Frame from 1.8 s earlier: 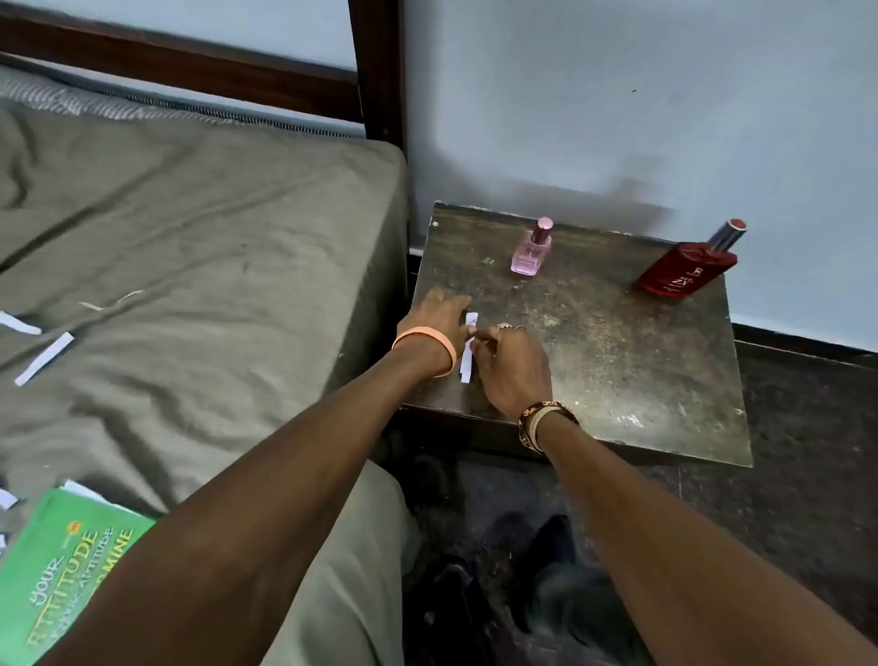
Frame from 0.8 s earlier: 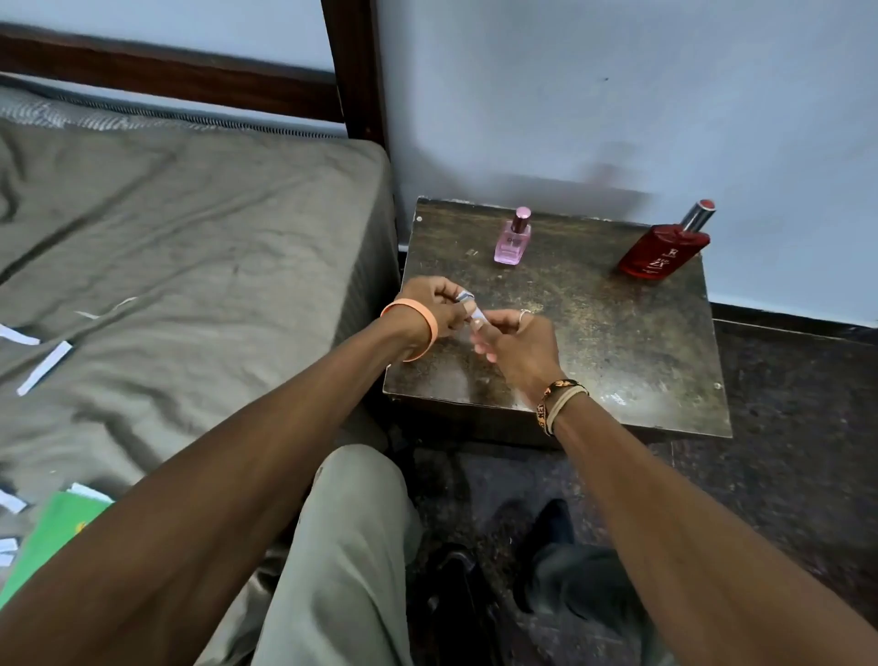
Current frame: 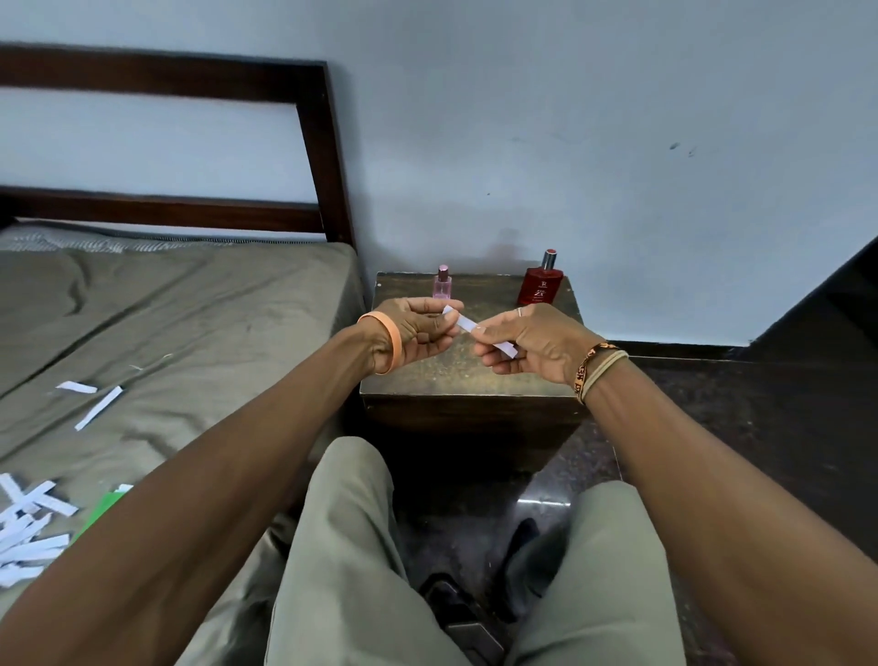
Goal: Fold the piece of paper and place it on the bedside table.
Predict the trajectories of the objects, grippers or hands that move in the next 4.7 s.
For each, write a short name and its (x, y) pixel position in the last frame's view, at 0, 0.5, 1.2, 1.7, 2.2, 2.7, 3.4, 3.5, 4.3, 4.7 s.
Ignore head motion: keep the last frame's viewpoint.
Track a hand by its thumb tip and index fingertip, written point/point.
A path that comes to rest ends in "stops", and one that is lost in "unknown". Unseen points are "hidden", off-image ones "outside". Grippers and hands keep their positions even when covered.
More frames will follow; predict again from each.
white paper strip: (475, 330) (486, 350) (465, 331) (479, 353) (479, 356) (466, 354) (450, 351) (446, 361) (410, 364) (409, 366)
white paper strip: (475, 330) (488, 346) (464, 330) (478, 353) (479, 356) (476, 358) (472, 360) (460, 358) (432, 355) (431, 353)
left hand: (456, 321)/(462, 309) (462, 321)/(459, 315) (458, 328)/(456, 324) (460, 335)/(454, 326) (459, 331)/(453, 324) (456, 336)/(453, 329) (441, 345)/(426, 336) (436, 346)/(425, 338) (419, 344)/(416, 339) (417, 344)/(414, 340)
right hand: (474, 335)/(472, 339) (475, 329)/(471, 339) (458, 336)/(467, 334) (458, 338)/(466, 341) (460, 349)/(461, 347) (451, 339)/(460, 345) (463, 330)/(459, 339) (450, 330)/(448, 341) (427, 334)/(422, 343) (426, 331)/(422, 338)

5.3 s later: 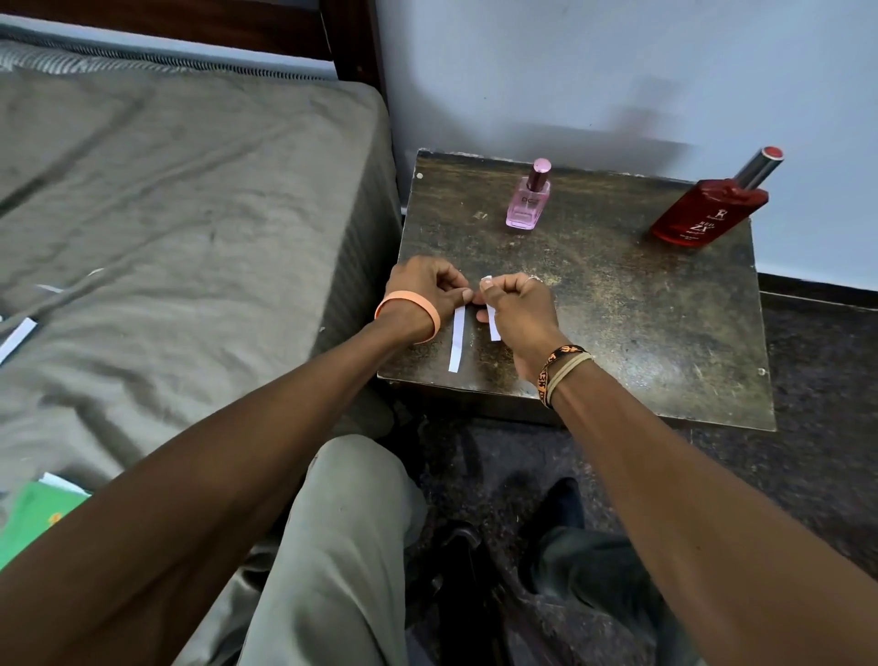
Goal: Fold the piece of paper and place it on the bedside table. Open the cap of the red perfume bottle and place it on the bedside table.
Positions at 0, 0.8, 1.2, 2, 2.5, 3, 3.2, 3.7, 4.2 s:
white paper strip: (457, 336) (474, 326) stops
white paper strip: (492, 319) (603, 344) (729, 398) (711, 385) (632, 360) (612, 358) (611, 358) (609, 374) (609, 374)
left hand: (469, 291)/(464, 289) (592, 288)/(586, 287) (749, 341)/(737, 323) (704, 354)/(725, 345) (631, 335)/(642, 327) (615, 331)/(620, 325) (614, 330)/(620, 326) (608, 247)/(611, 235) (698, 227)/(679, 173)
right hand: (486, 281)/(482, 290) (592, 297)/(590, 309) (735, 372)/(745, 333) (720, 426)/(747, 411) (639, 389)/(666, 382) (619, 382)/(645, 378) (613, 380)/(637, 375) (721, 341)/(726, 346) (732, 263)/(780, 241)

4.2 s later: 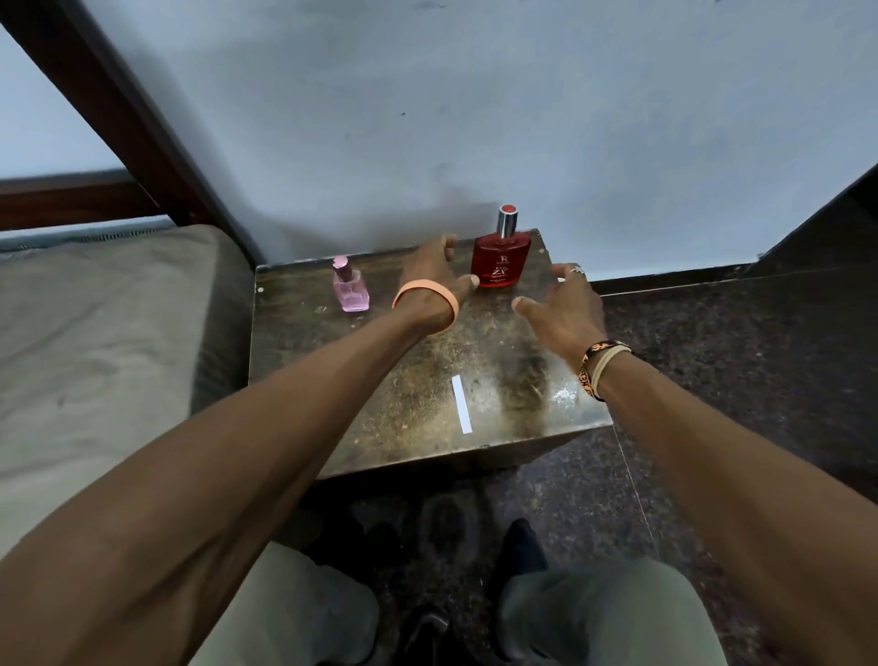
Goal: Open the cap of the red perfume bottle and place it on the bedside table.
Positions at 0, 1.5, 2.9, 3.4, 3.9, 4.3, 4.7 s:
red perfume bottle: (499, 260) (583, 350) (580, 378) stops
silver perfume cap with red top: (506, 221) (604, 309) (584, 348) (579, 349) (573, 350) (581, 354) (582, 352)
left hand: (479, 277)/(453, 240) (561, 351)/(571, 323) (586, 352)/(595, 299) (577, 353)/(587, 322) (579, 356)/(579, 332) (578, 358)/(590, 336) (583, 364)/(596, 340)
right hand: (515, 298)/(550, 269) (593, 358)/(611, 333) (549, 382)/(563, 363) (555, 373)/(556, 367) (557, 373)/(553, 361) (562, 373)/(558, 367) (568, 374)/(569, 383)

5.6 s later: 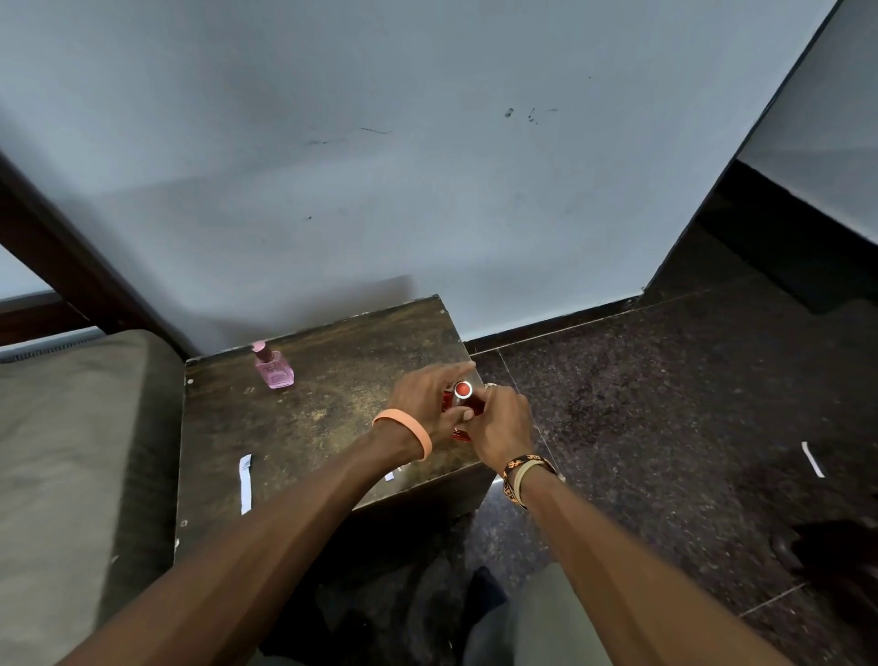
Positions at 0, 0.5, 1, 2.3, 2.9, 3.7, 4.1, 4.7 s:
left hand: (468, 406)/(470, 365) (464, 403)/(475, 384) (465, 406)/(474, 378) (463, 402)/(474, 381) (459, 405)/(482, 378) (459, 403)/(478, 384) (462, 401)/(478, 386) (457, 403)/(472, 374)

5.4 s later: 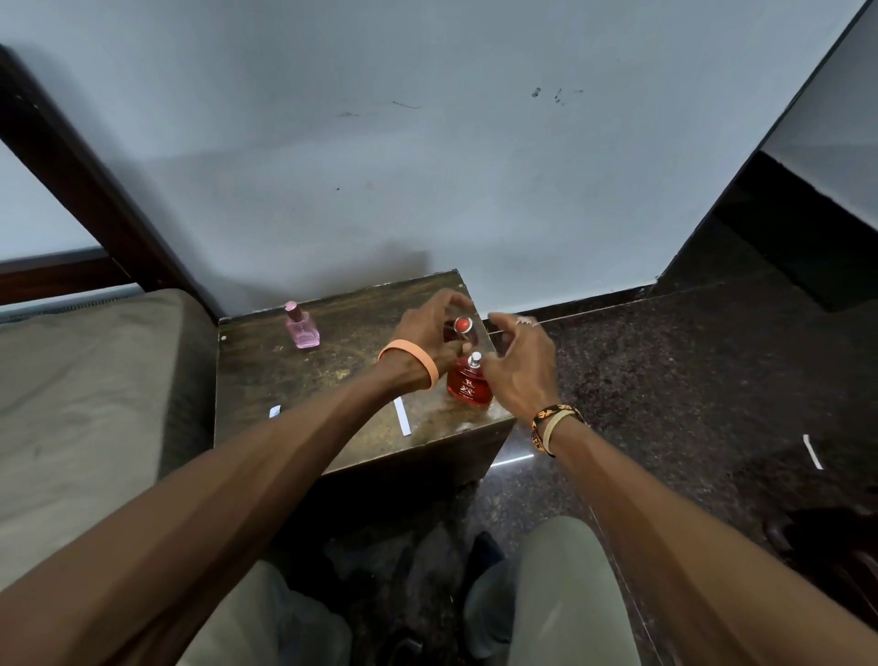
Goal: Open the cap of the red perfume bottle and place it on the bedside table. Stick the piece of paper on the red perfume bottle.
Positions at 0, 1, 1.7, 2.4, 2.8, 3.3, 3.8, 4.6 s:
white paper strip: (402, 416) (402, 416) (402, 416) (402, 416) (402, 416) (402, 416) (400, 418) (378, 358)
silver perfume cap with red top: (462, 327) (231, 356) (238, 396) stops
left hand: (467, 349)/(470, 309) (252, 378)/(241, 351) (250, 409)/(245, 389) (241, 372)/(229, 340) (360, 367)/(364, 355) (404, 400)/(397, 398) (401, 399)/(396, 396) (371, 340)/(366, 341)
right hand: (475, 345)/(489, 313) (248, 370)/(230, 348) (252, 409)/(237, 392) (337, 351)/(326, 333) (402, 359)/(390, 343) (416, 404)/(405, 397) (407, 400)/(405, 393) (372, 377)/(390, 351)

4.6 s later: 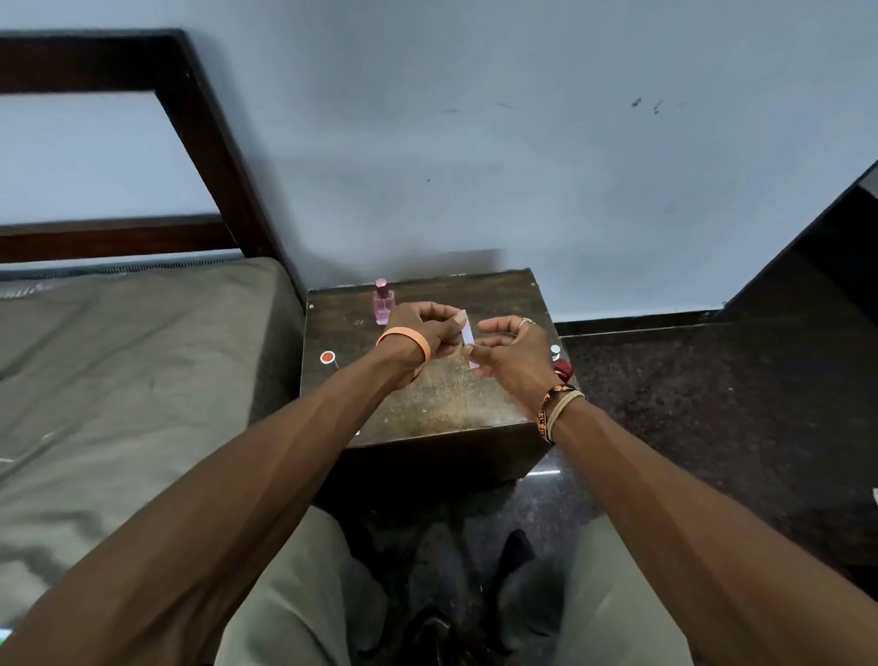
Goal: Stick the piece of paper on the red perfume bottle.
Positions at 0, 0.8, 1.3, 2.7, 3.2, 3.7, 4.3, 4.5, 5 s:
white paper strip: (468, 336) (487, 335) (487, 334) (469, 360) (467, 341) (476, 352) (498, 361) (502, 369) (483, 364)
red perfume bottle: (561, 369) (561, 369) (561, 369) (561, 369) (561, 369) (561, 369) (561, 369) (541, 371) (527, 345)
left hand: (465, 319)/(460, 320) (489, 310)/(485, 313) (485, 310)/(481, 310) (455, 359)/(458, 347) (458, 327)/(458, 334) (482, 339)/(474, 341) (498, 351)/(495, 349) (502, 348)/(500, 351) (494, 338)/(493, 340)
right hand: (463, 352)/(481, 331) (491, 369)/(506, 343) (497, 371)/(504, 346) (471, 378)/(481, 366) (471, 371)/(484, 360) (472, 377)/(487, 369) (523, 382)/(576, 348) (528, 373)/(548, 353) (515, 333)/(544, 310)

